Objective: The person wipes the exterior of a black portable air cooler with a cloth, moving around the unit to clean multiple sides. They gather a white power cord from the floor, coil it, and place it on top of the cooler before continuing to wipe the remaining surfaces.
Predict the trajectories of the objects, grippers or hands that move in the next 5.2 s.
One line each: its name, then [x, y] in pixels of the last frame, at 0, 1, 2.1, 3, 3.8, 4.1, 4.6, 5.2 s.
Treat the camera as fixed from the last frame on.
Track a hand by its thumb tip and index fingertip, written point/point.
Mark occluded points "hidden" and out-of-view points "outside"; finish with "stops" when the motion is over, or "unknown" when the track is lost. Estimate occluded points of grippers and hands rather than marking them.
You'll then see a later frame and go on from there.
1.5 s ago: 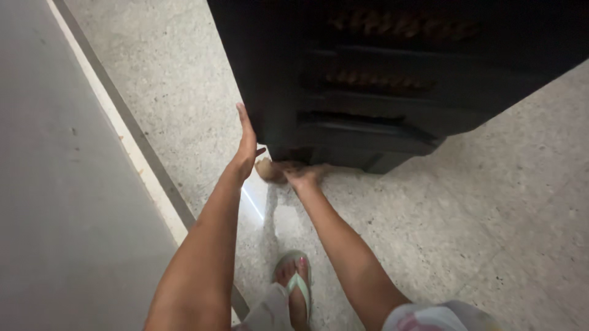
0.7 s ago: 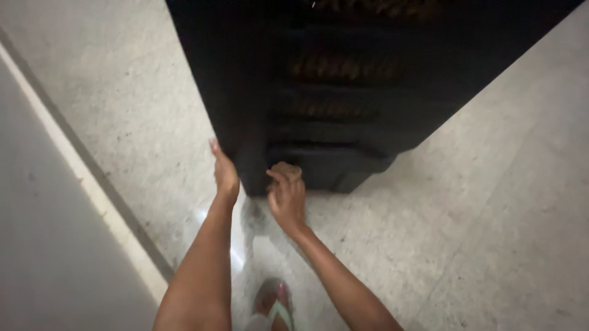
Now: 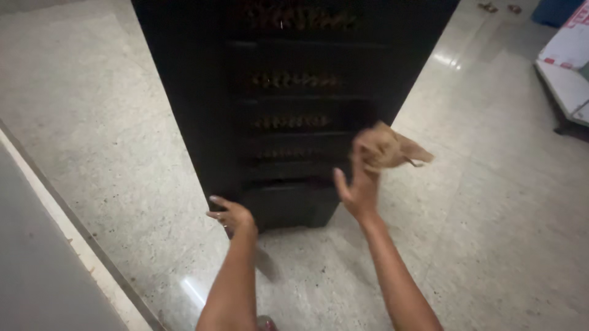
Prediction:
brown cleaning cloth: [388, 149] [280, 184] [299, 188] [302, 195] [256, 189] [256, 191] [258, 193] [277, 193]
left hand: [212, 198]/[210, 215] [205, 180]/[211, 205] [201, 179]/[209, 203] [201, 177]/[205, 203] [200, 174]/[242, 188] [199, 175]/[233, 193] [201, 177]/[226, 196] [201, 178]/[207, 201]
right hand: [337, 173]/[359, 145] [270, 203]/[274, 187] [308, 180]/[317, 172] [301, 192]/[302, 179] [245, 200]/[250, 183] [248, 210]/[250, 188] [253, 209]/[256, 189] [279, 207]/[277, 189]

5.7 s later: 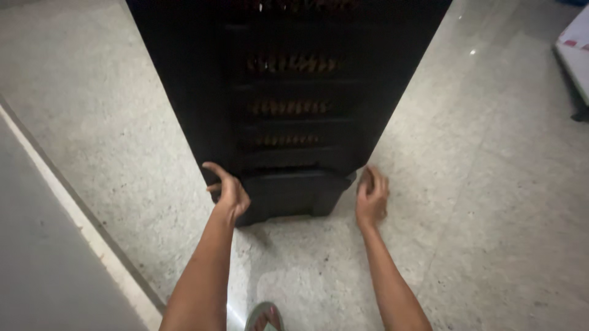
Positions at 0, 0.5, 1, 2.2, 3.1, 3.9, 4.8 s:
brown cleaning cloth: [365, 182] [331, 169] [332, 162] [343, 188] [313, 170] [259, 80] [222, 120]
right hand: [364, 181]/[369, 169] [285, 176]/[308, 151] [310, 171]/[324, 149] [343, 191]/[344, 177] [315, 166]/[328, 148] [230, 103]/[236, 68] [244, 121]/[224, 101]

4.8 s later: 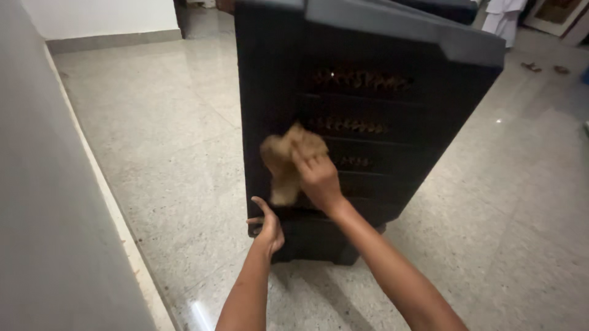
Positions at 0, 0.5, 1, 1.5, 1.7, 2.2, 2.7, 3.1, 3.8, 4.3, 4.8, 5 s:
brown cleaning cloth: [288, 158] [302, 172] [301, 181] [303, 176] [304, 178] [301, 128] [276, 212] [271, 145] [325, 225] [297, 234] [390, 227] [433, 157]
left hand: [255, 199]/[250, 225] [257, 199]/[252, 223] [256, 200]/[252, 224] [257, 200]/[251, 225] [257, 199]/[251, 225] [257, 199]/[252, 223] [223, 225]/[235, 233] [224, 201]/[217, 199] [242, 178]/[240, 167] [248, 177]/[245, 175] [248, 181]/[241, 176] [248, 184]/[241, 178]
right hand: [305, 161]/[294, 143] [301, 194]/[294, 163] [303, 189]/[296, 166] [304, 188]/[299, 161] [303, 190]/[298, 163] [281, 144]/[271, 126] [282, 215]/[264, 196] [271, 159]/[260, 138] [323, 233]/[310, 214] [299, 241]/[294, 222] [398, 225]/[401, 209] [429, 160]/[451, 141]

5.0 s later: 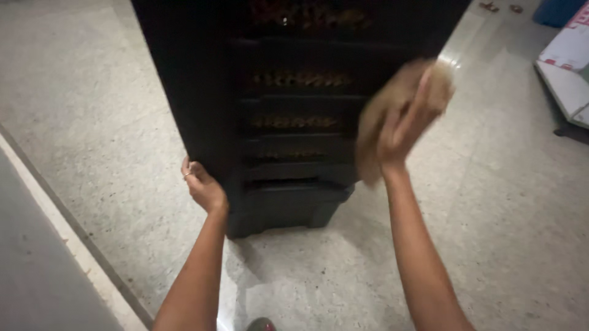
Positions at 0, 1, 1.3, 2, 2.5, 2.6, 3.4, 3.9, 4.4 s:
brown cleaning cloth: [394, 110] outside outside [414, 59] [321, 162] [357, 135] [318, 133] [263, 122] [317, 92]
left hand: [193, 162]/[187, 156] [190, 65]/[146, 49] [190, 67]/[150, 49] [225, 83]/[136, 68] [246, 104]/[148, 83] [246, 106]/[149, 87] [242, 107]/[147, 89] stops
right hand: [390, 113]/[413, 90] outside outside [403, 48]/[448, 3] [326, 162]/[328, 135] [354, 127]/[373, 92] [321, 118]/[321, 92] [258, 129]/[250, 92] [315, 104]/[300, 89]

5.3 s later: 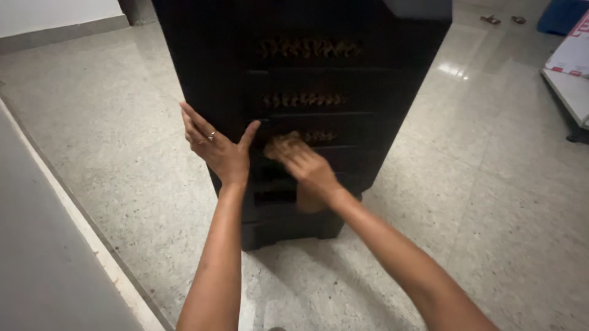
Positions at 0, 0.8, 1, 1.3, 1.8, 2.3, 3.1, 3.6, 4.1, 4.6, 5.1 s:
brown cleaning cloth: [290, 156] [305, 172] [330, 153] [329, 151] [287, 178] [340, 186] [365, 125] [366, 173] [284, 228] [345, 176] [338, 191]
left hand: [262, 123]/[183, 108] [263, 125]/[185, 110] [263, 124]/[185, 110] [261, 123]/[182, 109] [260, 119]/[181, 108] [262, 126]/[185, 113] [261, 129]/[187, 118] [239, 111]/[167, 100] [224, 35]/[173, 17] [300, 47]/[244, 7] [304, 42]/outside
right hand: [294, 165]/[280, 150] [308, 167]/[299, 153] [336, 160]/[325, 147] [327, 169]/[320, 147] [299, 204]/[281, 174] [353, 194]/[340, 182] [389, 116]/[417, 98] [378, 157]/[377, 149] [295, 209]/[290, 186] [344, 171]/[340, 154] [343, 176]/[333, 148]

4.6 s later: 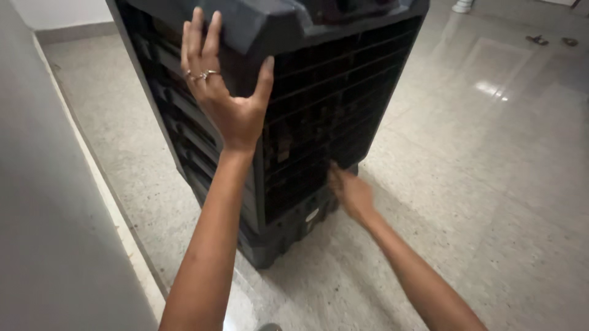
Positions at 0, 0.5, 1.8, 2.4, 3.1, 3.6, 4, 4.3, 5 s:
brown cleaning cloth: [335, 186] [326, 200] [323, 182] [323, 196] [332, 190] [323, 199] [325, 200] [330, 192] [340, 161]
left hand: [272, 60]/[218, 23] [280, 56]/[233, 16] [301, 185]/[311, 164] [297, 197]/[308, 174] [294, 200]/[307, 175] [296, 199]/[307, 176] [294, 200]/[307, 176] [292, 197]/[306, 173] [293, 200]/[305, 178]
right hand: [334, 180]/[332, 163] [334, 185]/[326, 157] [324, 176]/[331, 155] [326, 181]/[327, 156] [331, 179]/[330, 153] [323, 183]/[326, 156] [325, 182]/[327, 155] [330, 176]/[329, 152] [335, 162]/[330, 151]

